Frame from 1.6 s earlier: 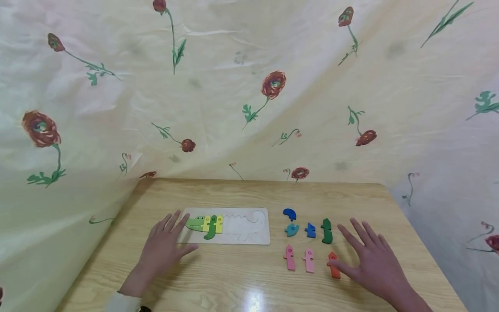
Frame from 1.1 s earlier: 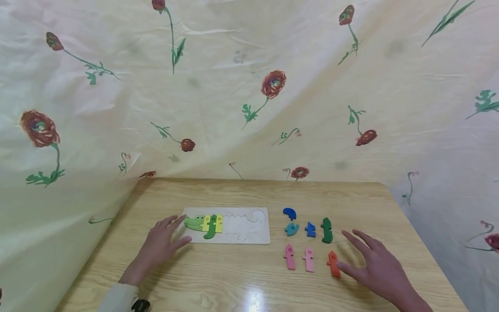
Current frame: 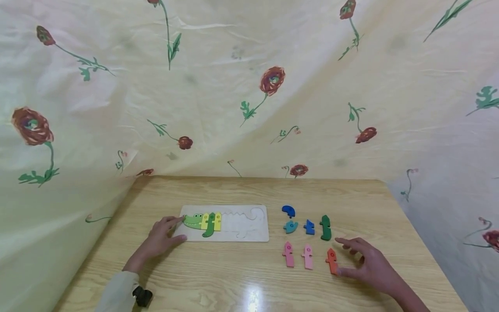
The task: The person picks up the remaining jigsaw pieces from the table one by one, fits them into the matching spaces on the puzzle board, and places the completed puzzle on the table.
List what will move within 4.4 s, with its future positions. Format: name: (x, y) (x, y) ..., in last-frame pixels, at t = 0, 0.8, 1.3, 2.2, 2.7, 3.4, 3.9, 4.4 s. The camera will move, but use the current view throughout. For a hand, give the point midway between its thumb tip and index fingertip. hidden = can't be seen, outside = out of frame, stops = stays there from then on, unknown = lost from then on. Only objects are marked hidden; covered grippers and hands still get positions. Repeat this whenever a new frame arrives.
orange puzzle piece: (332, 261) (332, 261) (332, 262) (322, 241) (305, 230) (275, 215) (259, 209) (247, 209)
right hand: (342, 254) (338, 259) (337, 262) (328, 242) (311, 230) (281, 216) (266, 210) (253, 209)

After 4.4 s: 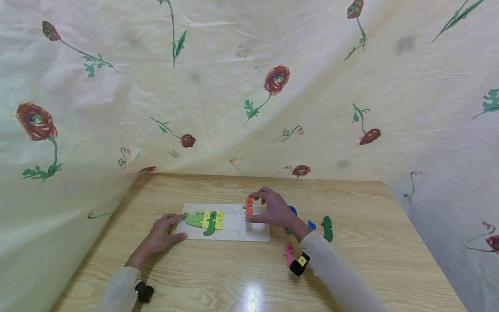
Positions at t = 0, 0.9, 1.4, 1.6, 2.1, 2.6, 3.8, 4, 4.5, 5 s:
orange puzzle piece: (249, 208) (232, 212) (229, 214) (228, 215) (226, 217) stops
right hand: (255, 209) (239, 212) (235, 215) (234, 215) (232, 218) (232, 220) (232, 222) (233, 219) (247, 210) (271, 213)

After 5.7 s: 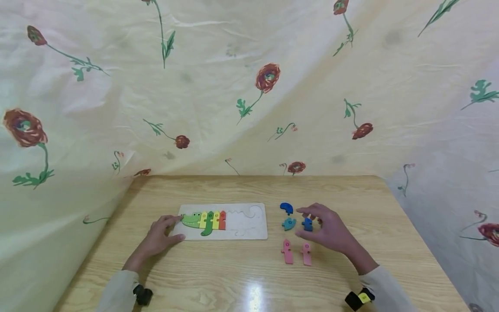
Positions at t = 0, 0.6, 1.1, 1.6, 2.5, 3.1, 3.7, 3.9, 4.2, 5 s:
light pink puzzle piece: (306, 254) (306, 254) (306, 254) (306, 254) (308, 252) (305, 243) (291, 225) (282, 220) (275, 216) (253, 209)
right hand: (304, 222) (315, 238) (316, 248) (314, 251) (313, 253) (311, 242) (297, 225) (289, 221) (281, 216) (259, 210)

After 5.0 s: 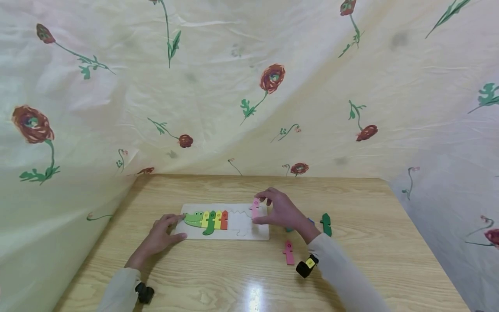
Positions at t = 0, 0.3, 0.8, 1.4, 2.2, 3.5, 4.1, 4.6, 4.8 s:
light pink puzzle piece: (255, 209) (249, 209) (240, 211) (234, 215) (231, 218) stops
right hand: (262, 210) (255, 209) (246, 211) (239, 216) (237, 219) (239, 216) (251, 211) (277, 215) (288, 219)

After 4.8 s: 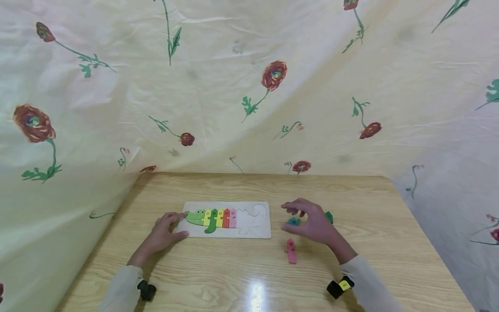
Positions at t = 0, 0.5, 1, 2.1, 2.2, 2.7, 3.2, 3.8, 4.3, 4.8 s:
dark pink puzzle piece: (291, 251) (291, 251) (291, 251) (291, 251) (291, 251) (292, 253) (293, 250) (293, 237) (285, 227) (273, 218)
right hand: (290, 218) (303, 230) (302, 242) (299, 252) (299, 252) (299, 253) (300, 249) (299, 237) (293, 228) (282, 219)

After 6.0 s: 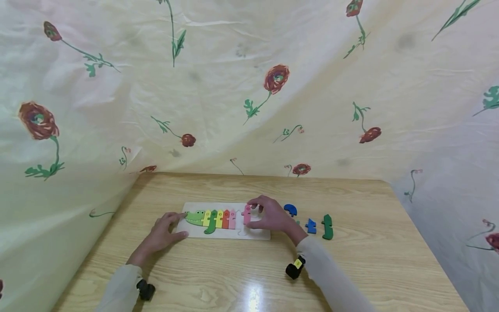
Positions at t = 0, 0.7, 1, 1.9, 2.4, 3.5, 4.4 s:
dark pink puzzle piece: (247, 215) (241, 217) stops
right hand: (255, 215) (248, 217) (247, 217) (246, 220) (246, 221) (258, 203) (301, 193)

